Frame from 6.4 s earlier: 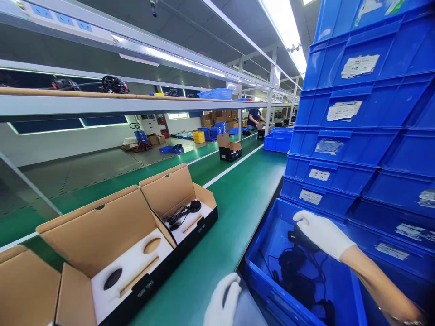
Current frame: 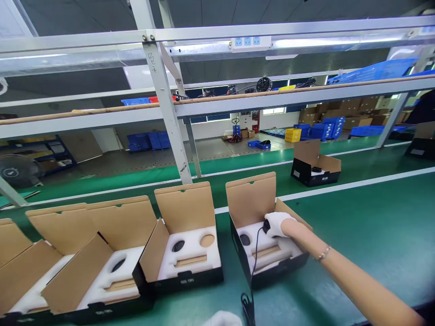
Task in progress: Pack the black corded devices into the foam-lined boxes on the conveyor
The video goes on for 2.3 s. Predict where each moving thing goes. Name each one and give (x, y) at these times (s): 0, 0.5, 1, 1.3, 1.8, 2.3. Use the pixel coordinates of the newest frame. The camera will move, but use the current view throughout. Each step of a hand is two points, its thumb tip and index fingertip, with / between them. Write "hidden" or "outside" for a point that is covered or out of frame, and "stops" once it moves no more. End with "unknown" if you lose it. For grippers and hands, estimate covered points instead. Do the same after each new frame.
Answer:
black round corded device: (267, 226) (270, 238) (286, 254) (290, 233) (298, 229) hidden
right hand: (271, 233)/(268, 227) (266, 240)/(272, 234) (275, 237)/(268, 224) (284, 223)/(279, 208) (294, 220)/(290, 219) unknown

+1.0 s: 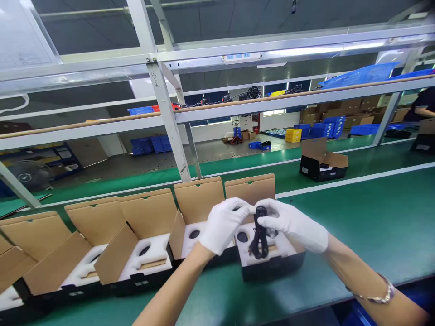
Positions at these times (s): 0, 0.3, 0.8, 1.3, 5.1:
black round corded device: (261, 232) (270, 216) (288, 215) hidden (295, 168)
left hand: (250, 208)/(253, 213) (280, 217)/(277, 228) (278, 216)/(275, 210) (253, 237)/(253, 228) (354, 287)/(353, 274)
right hand: (255, 220)/(253, 212) (266, 212)/(264, 200) (281, 212)/(278, 211) unknown

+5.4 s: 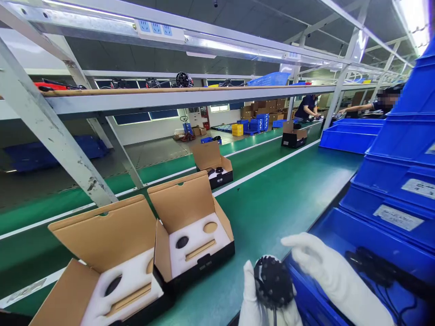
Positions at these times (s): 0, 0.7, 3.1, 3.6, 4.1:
black round corded device: (273, 281) (272, 284) (203, 224) (203, 228) (198, 235)
right hand: (293, 257)/(281, 251) (269, 254)/(270, 264) (206, 229)/(205, 222) (200, 240)/(197, 240) (187, 312)/(186, 301)

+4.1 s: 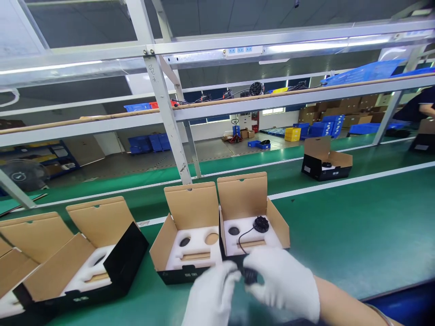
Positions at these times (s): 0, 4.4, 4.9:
black round corded device: (260, 226) hidden (279, 170)
black round corded device: hidden (408, 296) (334, 289)
right hand: (249, 284)/(247, 275) outside unknown

